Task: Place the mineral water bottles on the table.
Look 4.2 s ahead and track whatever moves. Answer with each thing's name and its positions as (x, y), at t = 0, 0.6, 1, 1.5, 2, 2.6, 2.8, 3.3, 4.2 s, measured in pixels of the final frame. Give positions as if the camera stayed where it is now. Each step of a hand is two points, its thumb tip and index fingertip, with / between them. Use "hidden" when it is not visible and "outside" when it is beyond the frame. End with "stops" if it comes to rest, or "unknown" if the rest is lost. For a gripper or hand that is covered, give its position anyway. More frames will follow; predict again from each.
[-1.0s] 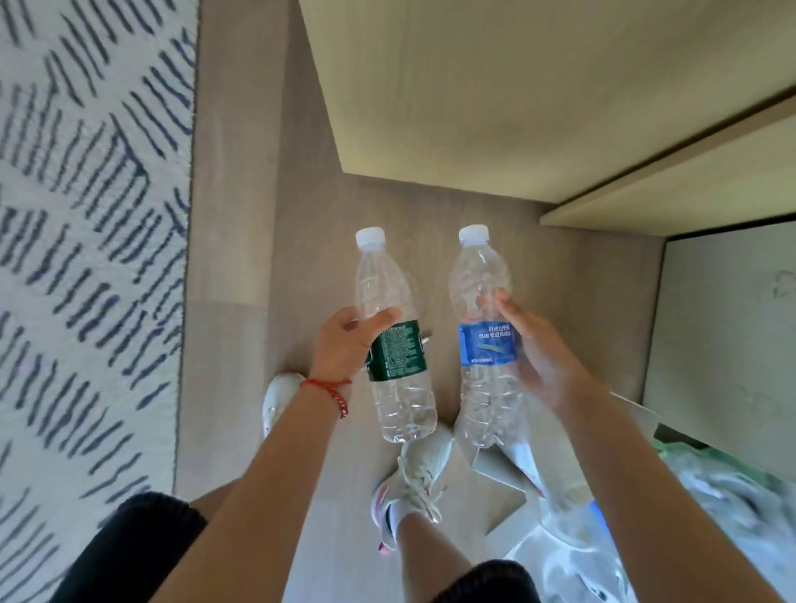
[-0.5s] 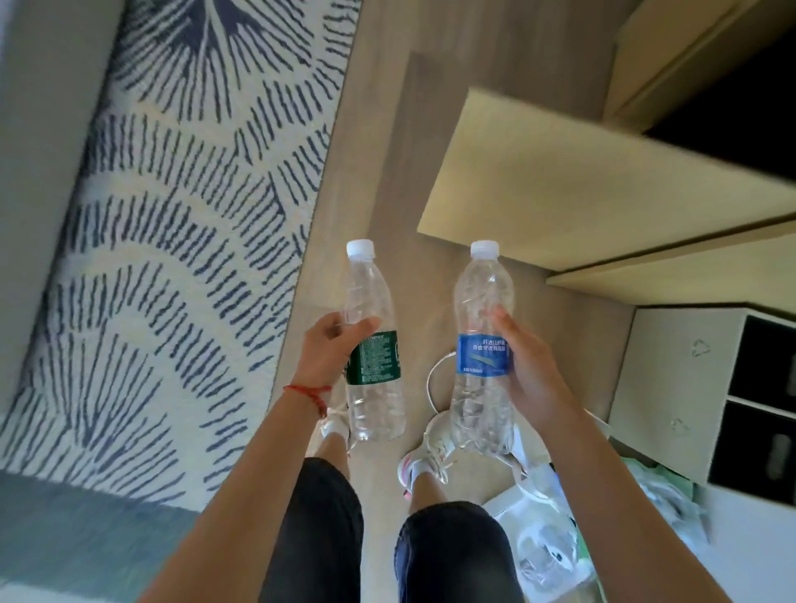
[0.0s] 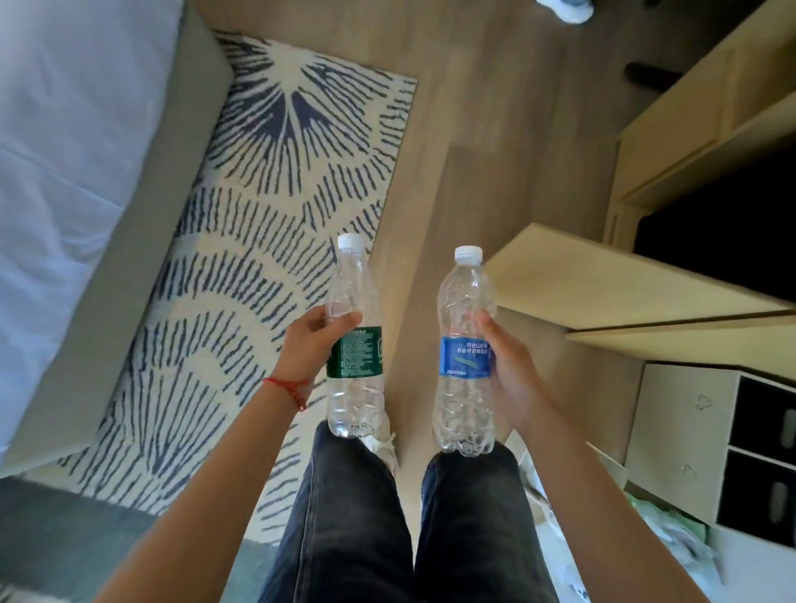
clear plastic bottle with green label: (354, 343) (307, 159) outside outside outside outside outside outside outside
clear plastic bottle with blue label: (465, 353) (444, 143) outside outside outside outside outside outside outside
left hand: (360, 315)/(357, 312) (310, 134)/(309, 142) outside outside outside outside outside outside outside
right hand: (467, 311)/(449, 318) (457, 98)/(439, 124) outside outside outside outside outside outside outside

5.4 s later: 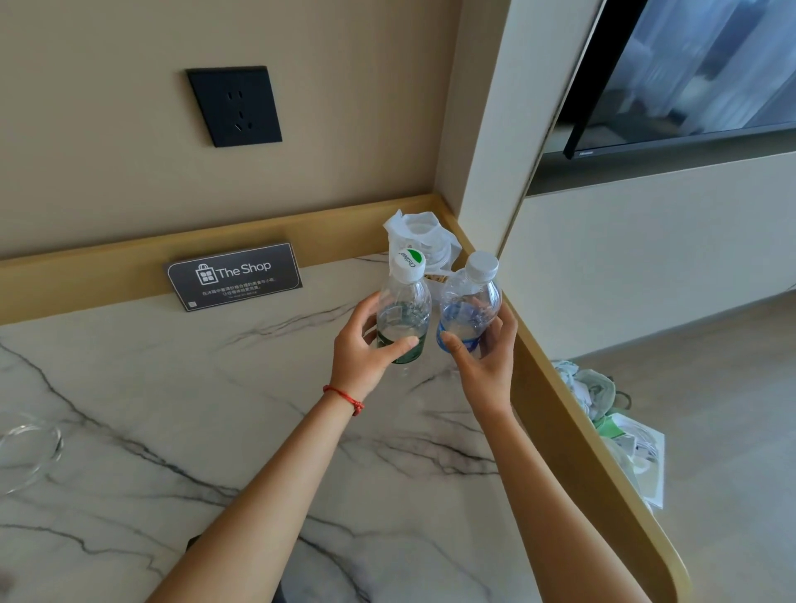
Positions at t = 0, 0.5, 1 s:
left hand: (416, 340)/(392, 295) (417, 344)/(388, 296) (395, 368)/(360, 325)
right hand: (443, 335)/(484, 296) (440, 342)/(483, 301) (456, 364)/(494, 333)

